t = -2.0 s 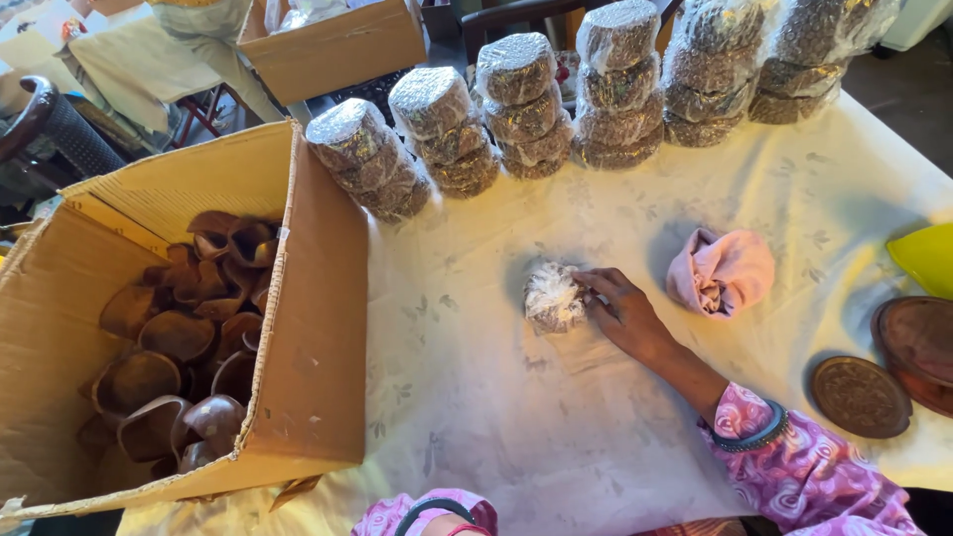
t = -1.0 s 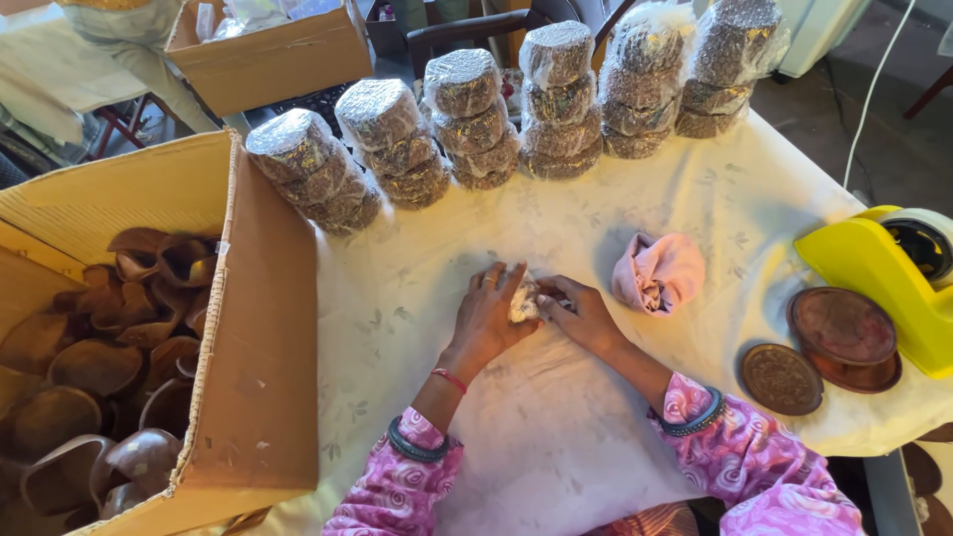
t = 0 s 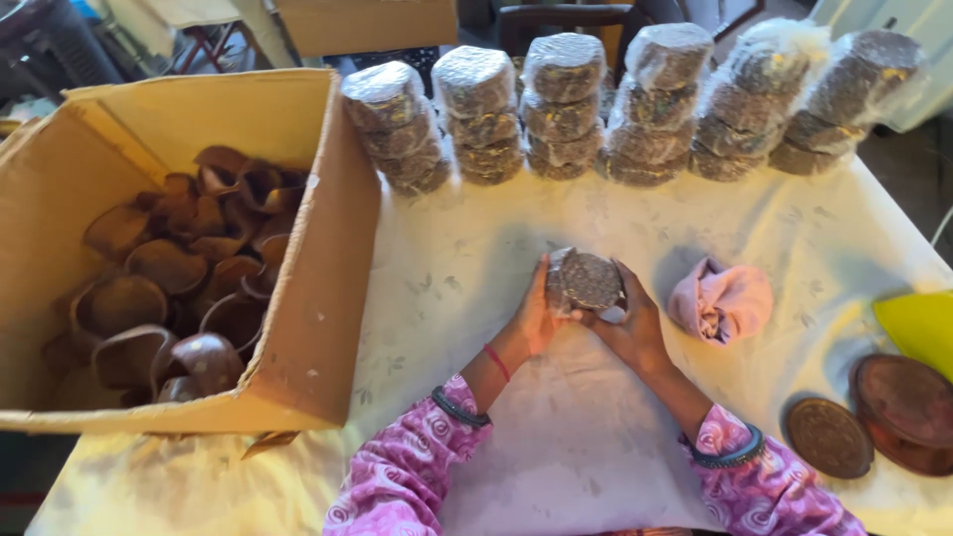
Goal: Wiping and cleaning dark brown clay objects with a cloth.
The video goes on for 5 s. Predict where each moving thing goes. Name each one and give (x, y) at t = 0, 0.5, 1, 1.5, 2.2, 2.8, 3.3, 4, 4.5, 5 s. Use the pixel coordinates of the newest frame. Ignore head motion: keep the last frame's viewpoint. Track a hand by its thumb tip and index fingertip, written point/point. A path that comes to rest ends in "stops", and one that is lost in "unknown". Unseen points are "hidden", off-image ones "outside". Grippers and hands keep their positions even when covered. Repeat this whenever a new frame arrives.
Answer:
bubble-wrapped clay pot: (584, 281) (549, 302) (548, 255) (531, 228) (412, 209) (407, 207) stops
pink cloth: (719, 301) (719, 301) (719, 301) (719, 301) (719, 301) (719, 301) (719, 301) (675, 306) (561, 267) (531, 287)
dark brown clay bowl: (119, 308) (119, 308) (119, 308) (119, 308) (119, 308) (119, 308) (119, 308) (119, 308) (119, 308) (139, 302)
left hand: (541, 257)/(579, 263) (485, 278)/(495, 272) (508, 311)/(508, 307) (509, 314)/(509, 306) (512, 314)/(513, 306) (510, 314)/(513, 308) (509, 315)/(510, 307) (567, 410)/(569, 366) (515, 473)/(528, 409) (205, 261)/(179, 222)
right hand: (573, 318)/(612, 259) (567, 323)/(575, 282) (558, 276)/(577, 241) (534, 252)/(553, 215) (422, 230)/(441, 191) (420, 227)/(431, 186) (514, 260)/(510, 225) (673, 326)/(686, 289) (576, 280)/(560, 250) (545, 307)/(536, 271)

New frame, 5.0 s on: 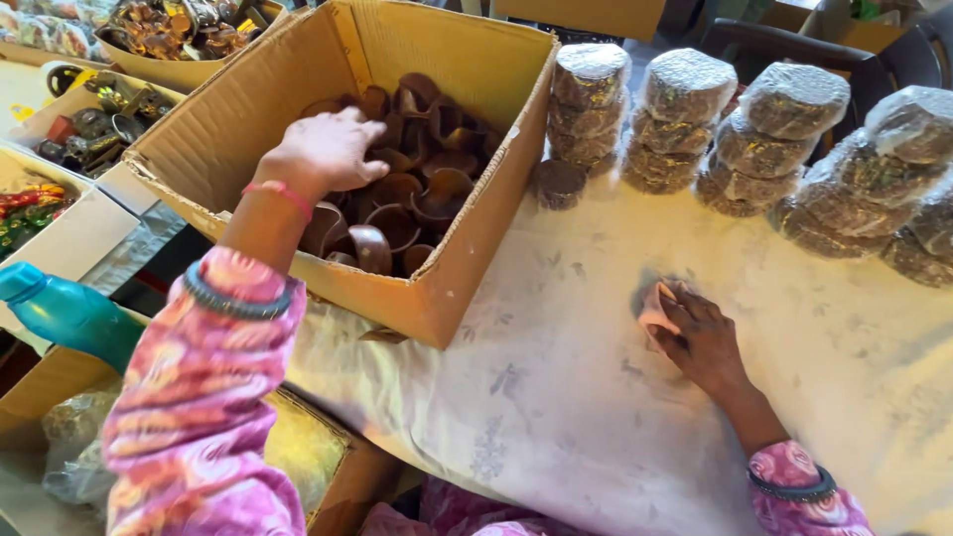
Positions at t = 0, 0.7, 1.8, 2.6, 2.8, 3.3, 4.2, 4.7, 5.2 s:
pink cloth: (657, 310) (665, 304) (656, 314) (715, 344) (714, 351) (725, 372) (740, 354) (737, 369) (747, 353)
dark brown clay bowl: (325, 189) (327, 187) (392, 127) (689, 334) (729, 327) (741, 331) (738, 326) (731, 330) (731, 343)
left hand: (386, 171)/(378, 131) (341, 182)/(320, 145) (382, 92)/(360, 57) (708, 314)/(697, 304) (720, 338)/(734, 303) (726, 337)/(744, 301) (716, 337)/(727, 294) (713, 332)/(719, 289) (718, 341)/(726, 291)
right hand: (657, 336)/(663, 297) (669, 334)/(674, 290) (652, 333)/(658, 294) (716, 355)/(719, 336) (712, 362)/(726, 334) (726, 365)/(726, 342) (744, 364)/(740, 344) (741, 368)/(736, 353) (737, 365)/(731, 339)

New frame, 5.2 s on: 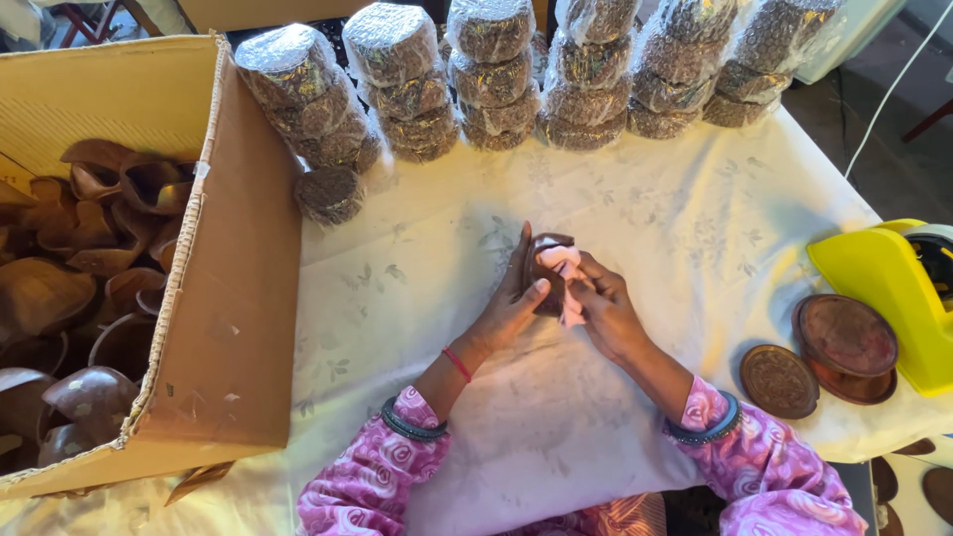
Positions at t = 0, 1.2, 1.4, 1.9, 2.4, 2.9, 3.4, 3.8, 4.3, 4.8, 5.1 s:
pink cloth: (563, 274) (540, 295) (593, 246) (567, 248) (575, 251) (588, 254) (562, 244) (568, 254) (576, 265) (583, 264) (591, 257)
dark brown clay bowl: (546, 272) (538, 274) (529, 271) (547, 286) (553, 285) (541, 281) (531, 280) (537, 283) (541, 278) (552, 292) (559, 294)
left hand: (537, 276)/(525, 224) (523, 261)/(533, 232) (526, 265)/(517, 225) (565, 316)/(550, 238) (562, 316)/(553, 242) (528, 267)/(550, 241) (526, 265)/(538, 240) (540, 282)/(534, 240) (515, 263)/(530, 232) (561, 303)/(549, 246) (559, 303)/(566, 258)
right hand: (566, 285)/(551, 264) (553, 311)/(535, 293) (599, 277)/(591, 262) (587, 295)/(570, 262) (578, 283)/(574, 246) (583, 269)/(589, 243) (556, 303)/(538, 278) (540, 324)/(535, 314) (586, 273)/(581, 249) (570, 284)/(579, 255) (581, 271)/(593, 247)

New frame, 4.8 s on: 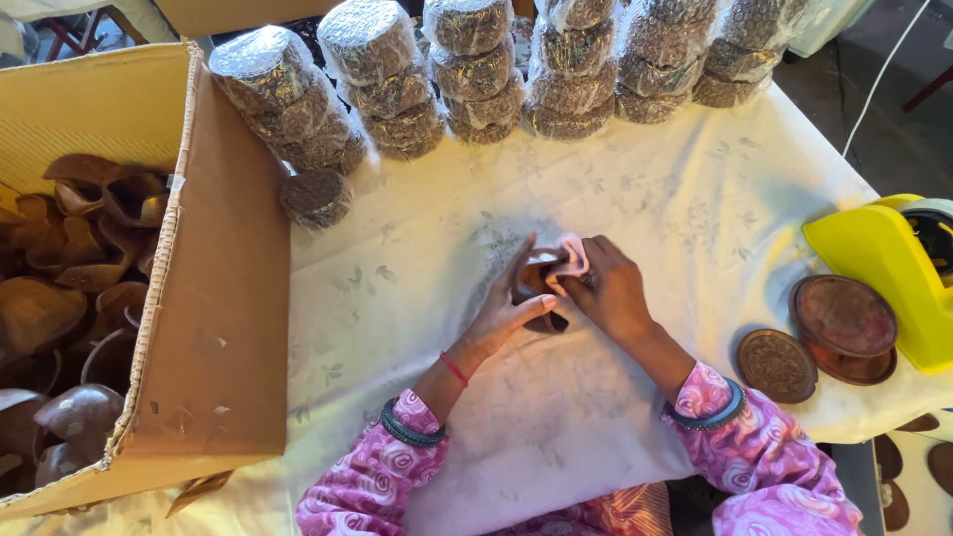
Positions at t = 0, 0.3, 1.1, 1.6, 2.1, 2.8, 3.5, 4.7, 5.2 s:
pink cloth: (570, 258) (577, 251) (535, 298) (537, 308) (530, 323) (557, 266) (586, 243) (597, 237) (562, 236)
dark brown clay bowl: (541, 287) (548, 290) (525, 270) (526, 270) (531, 270) (536, 290) (544, 284) (517, 269) (521, 281)
left hand: (550, 298)/(537, 241) (547, 299)/(554, 253) (498, 255)/(533, 244) (516, 267)/(518, 226) (520, 268)/(522, 233) (539, 289)/(538, 245) (551, 316)/(540, 238) (489, 248)/(520, 242) (513, 255)/(538, 251)
right hand: (558, 279)/(567, 248) (568, 266)/(579, 241) (544, 310)/(522, 281) (549, 315)/(533, 300) (540, 334)/(511, 301) (565, 292)/(554, 257) (578, 259)/(577, 231) (593, 253)/(597, 221) (551, 288)/(525, 262)

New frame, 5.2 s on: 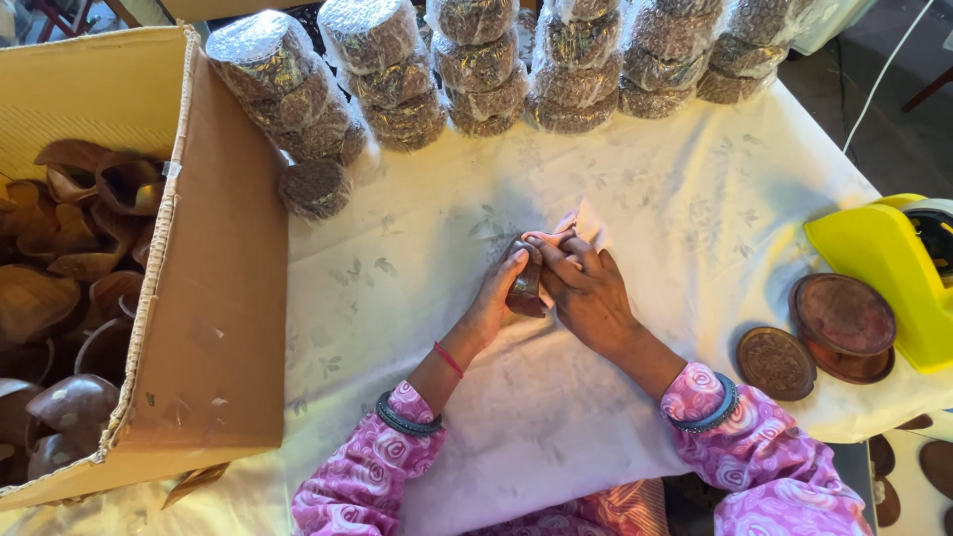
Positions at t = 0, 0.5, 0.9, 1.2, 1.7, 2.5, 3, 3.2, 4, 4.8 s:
pink cloth: (569, 232) (575, 246) (600, 241) (577, 256) (583, 246) (574, 265) (578, 263) (579, 256) (578, 262) (587, 255)
dark brown clay bowl: (526, 277) (530, 272) (527, 265) (552, 292) (550, 279) (548, 290) (555, 291) (555, 292) (548, 283) (548, 278)
left hand: (519, 250)/(544, 247) (523, 258)/(536, 236) (517, 260)/(518, 221) (556, 298)/(547, 242) (554, 312)/(553, 238) (564, 311)/(555, 240) (568, 320)/(557, 242) (567, 316)/(555, 238) (564, 313)/(543, 234) (567, 319)/(540, 229)
right hand: (557, 284)/(531, 258) (547, 306)/(546, 282) (597, 261)/(589, 232) (568, 276)/(571, 243) (576, 274)/(581, 246) (574, 277)/(577, 246) (577, 277)/(579, 247) (582, 276)/(579, 245) (570, 278)/(580, 258) (576, 274)/(582, 241)

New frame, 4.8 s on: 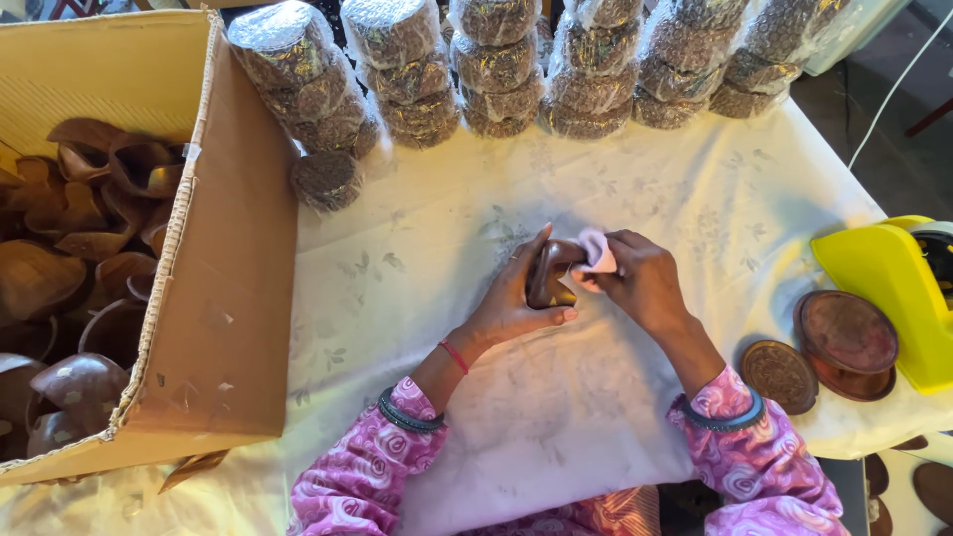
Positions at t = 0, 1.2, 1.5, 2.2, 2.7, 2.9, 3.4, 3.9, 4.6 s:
pink cloth: (594, 255) (576, 267) (593, 242) (557, 295) (603, 258) (580, 261) (589, 253) (574, 260) (584, 251)
dark brown clay bowl: (554, 275) (552, 297) (526, 271) (535, 272) (522, 263) (533, 266) (555, 290) (540, 274) (545, 274)
left hand: (572, 317)/(549, 226) (562, 290)/(559, 239) (508, 245)/(531, 229) (540, 271)/(527, 220) (506, 245)/(514, 212) (506, 244)/(525, 217) (563, 290)/(548, 234) (535, 267)/(526, 216) (547, 271)/(546, 232)
right hand: (581, 273)/(589, 240) (569, 280)/(578, 248) (588, 260)/(598, 224) (557, 306)/(544, 275) (604, 278)/(589, 266) (582, 264)/(586, 264) (582, 268)/(576, 249) (571, 264)/(570, 258) (570, 267)/(584, 254)

